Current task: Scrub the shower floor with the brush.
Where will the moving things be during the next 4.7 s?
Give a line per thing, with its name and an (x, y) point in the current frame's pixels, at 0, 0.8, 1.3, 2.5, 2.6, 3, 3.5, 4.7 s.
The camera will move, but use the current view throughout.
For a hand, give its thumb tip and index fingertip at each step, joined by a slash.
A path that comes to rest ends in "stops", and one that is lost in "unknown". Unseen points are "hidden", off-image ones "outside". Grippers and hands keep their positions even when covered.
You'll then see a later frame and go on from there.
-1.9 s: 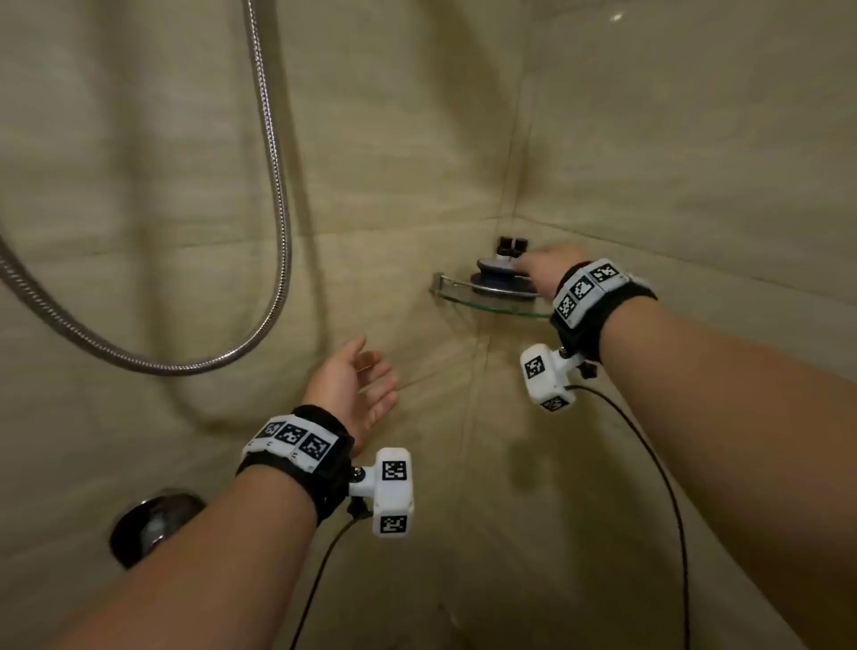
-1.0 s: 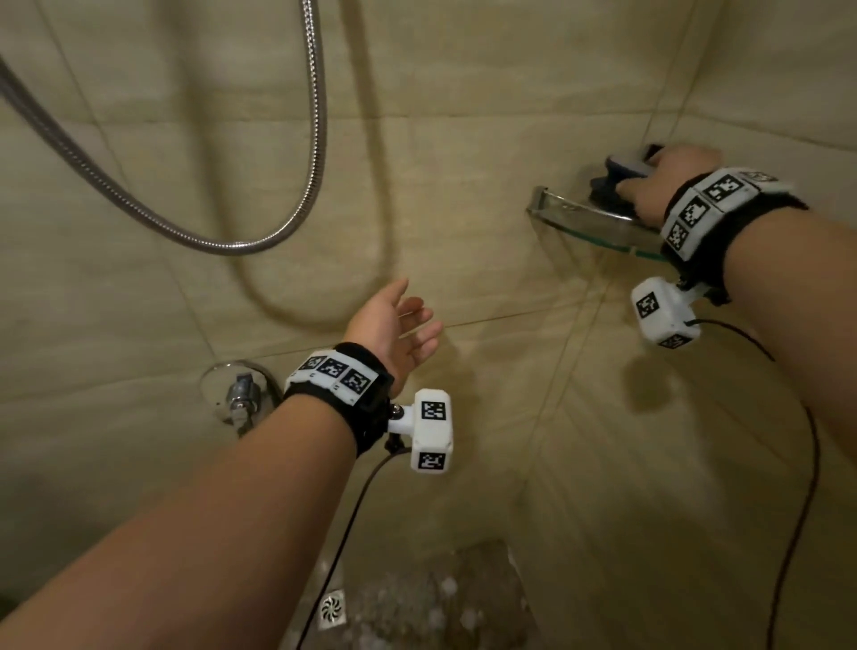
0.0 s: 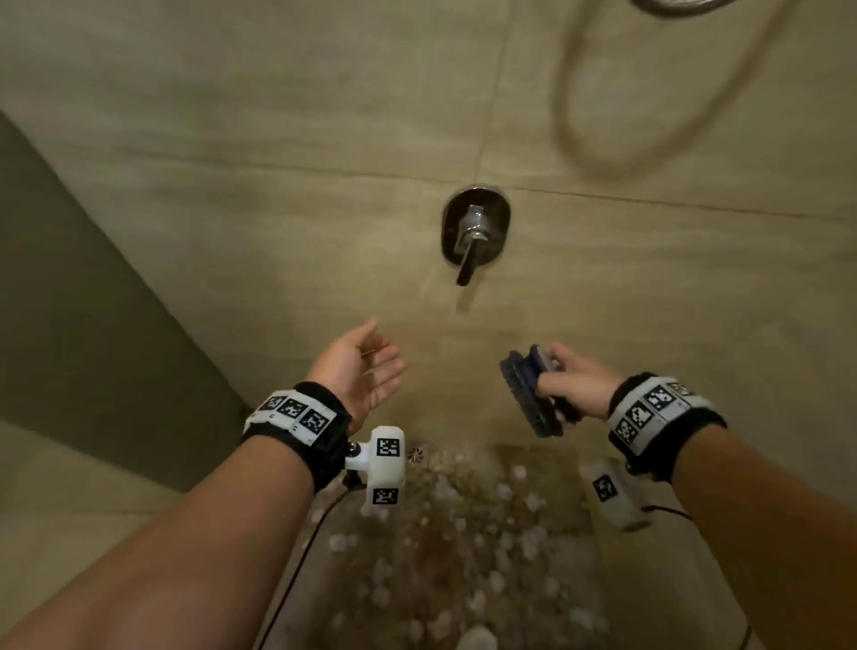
dark blue and gray scrub brush: (534, 390) (430, 425) (399, 455) (346, 476) (337, 479) (321, 494) (314, 498) (284, 471)
left hand: (377, 323)/(392, 341) (300, 437)/(295, 449) (306, 486)/(290, 490) (320, 525)/(291, 525) (320, 527)/(291, 525) (318, 535)/(293, 525) (307, 540)/(283, 523) (306, 542)/(284, 524)
right hand: (542, 389)/(541, 375) (415, 420)/(435, 403) (388, 455)/(404, 438) (337, 478)/(346, 460) (331, 485)/(337, 463) (322, 501)/(317, 482) (314, 503)/(309, 484) (286, 477)/(280, 460)

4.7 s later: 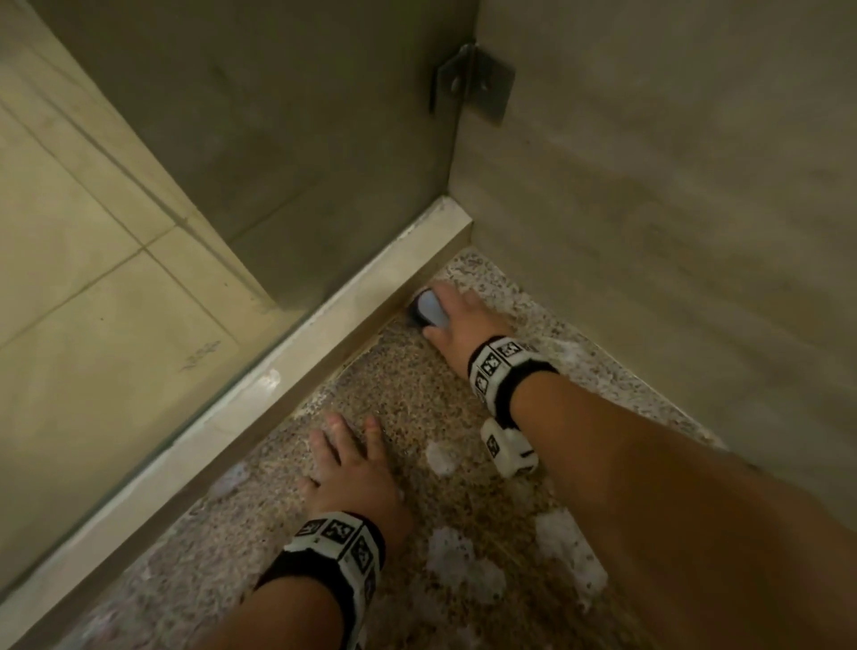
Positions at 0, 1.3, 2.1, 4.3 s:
dark blue and gray scrub brush: (430, 310) (496, 288) (514, 388) (537, 328)
left hand: (389, 495)/(369, 416) (427, 471)/(371, 415) (443, 442)/(361, 399) (444, 404)/(382, 412)
right hand: (430, 324)/(436, 281) (502, 287)/(507, 256) (518, 402)/(522, 354) (551, 342)/(540, 298)

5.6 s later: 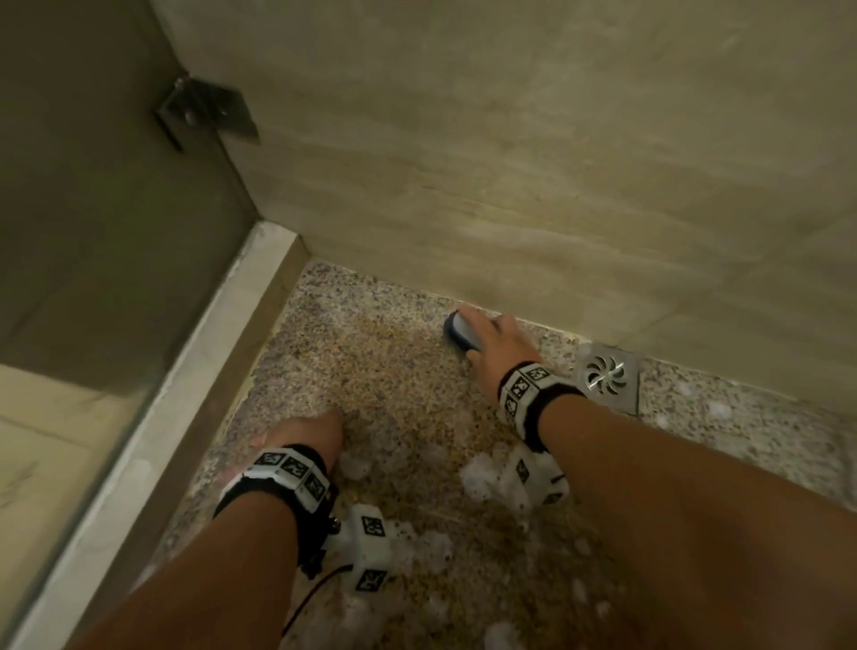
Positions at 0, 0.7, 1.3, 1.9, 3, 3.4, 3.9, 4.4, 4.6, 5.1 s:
dark blue and gray scrub brush: (462, 332) (423, 359) (415, 395) (440, 389) (471, 338) (333, 432) (303, 458) (321, 363) (268, 432) (242, 438)
left hand: (331, 402)/(293, 429) (326, 402)/(289, 428) (328, 378)/(299, 433) (329, 379)/(296, 434) (263, 454)/(231, 482) (268, 430)/(257, 473) (240, 529)/(237, 536) (259, 522)/(231, 518) (273, 504)/(188, 532) (313, 558)/(193, 538)
right hand: (476, 346)/(466, 303) (433, 372)/(416, 328) (426, 411)/(416, 360) (450, 404)/(442, 359) (477, 350)/(479, 305) (345, 445)/(321, 394) (322, 475)/(295, 424) (331, 378)/(313, 333) (288, 443)/(250, 401) (260, 454)/(227, 412)

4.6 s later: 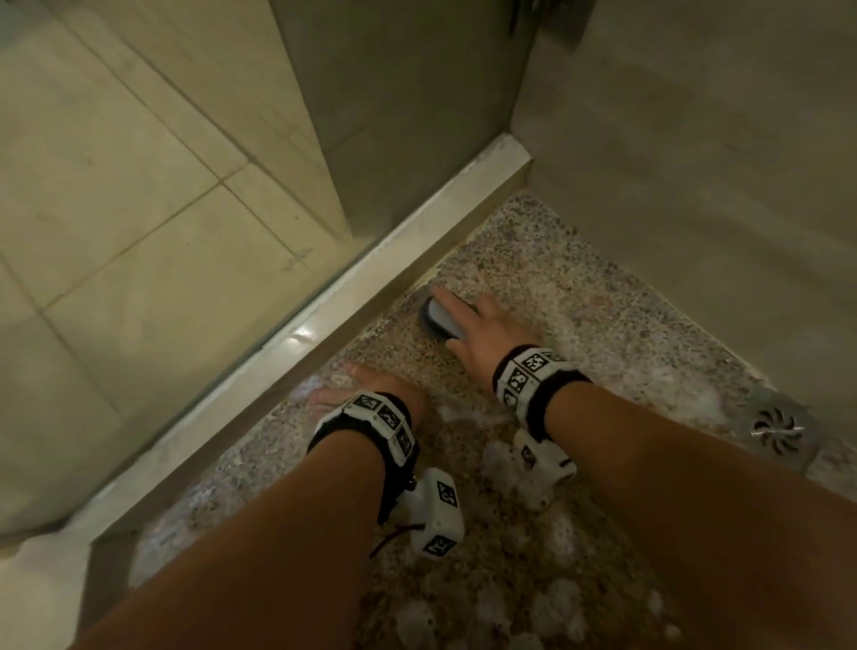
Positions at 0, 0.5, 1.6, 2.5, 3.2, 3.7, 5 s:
dark blue and gray scrub brush: (441, 319) (420, 313) (502, 269) (413, 368) (477, 339) (466, 379) (544, 388)
left hand: (417, 379)/(345, 366) (435, 437)/(353, 371) (426, 444)/(357, 364) (428, 444)/(342, 383) (414, 480)/(320, 411) (418, 480)/(316, 409) (426, 482)/(320, 410)
right hand: (452, 336)/(438, 286) (427, 334)/(417, 286) (506, 287)/(509, 238) (425, 385)/(407, 334) (484, 353)/(488, 304) (469, 398)/(470, 342) (544, 405)/(565, 351)

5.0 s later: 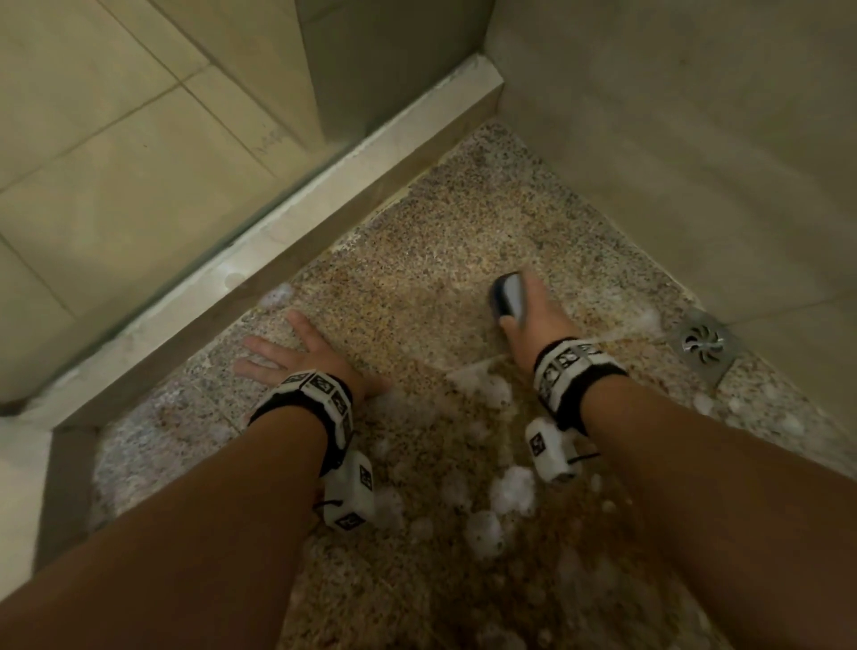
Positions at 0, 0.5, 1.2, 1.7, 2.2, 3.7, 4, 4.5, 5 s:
dark blue and gray scrub brush: (508, 299) (470, 332) (424, 340) (637, 342) (691, 321) (506, 339) (662, 375) (476, 314) (411, 304)
right hand: (507, 314)/(527, 264) (467, 349)/(482, 295) (423, 359)/(431, 300) (625, 351)/(673, 331) (683, 326)/(724, 302) (504, 356)/(525, 305) (655, 379)/(702, 366) (471, 329)/(493, 278) (414, 320)/(409, 268)

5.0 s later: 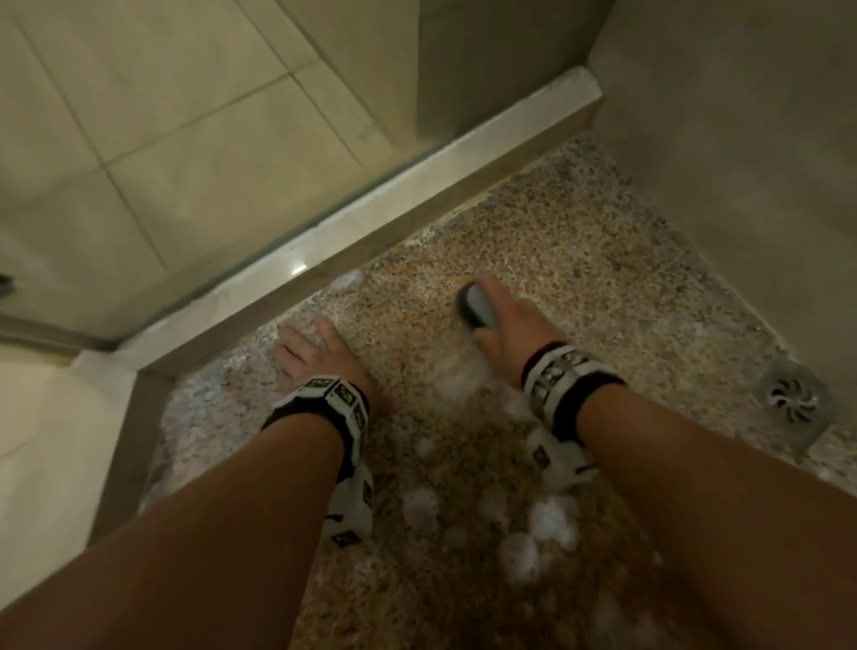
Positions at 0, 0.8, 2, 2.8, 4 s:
dark blue and gray scrub brush: (477, 307) (384, 292) (336, 307) (353, 294) (305, 308)
left hand: (390, 399)/(313, 318) (387, 399)/(313, 312) (385, 364)/(314, 319) (394, 400)/(299, 327) (399, 396)/(310, 325)
right hand: (477, 324)/(480, 271) (386, 312)/(382, 257) (349, 319)/(317, 279) (356, 277)/(360, 263) (300, 331)/(317, 286)

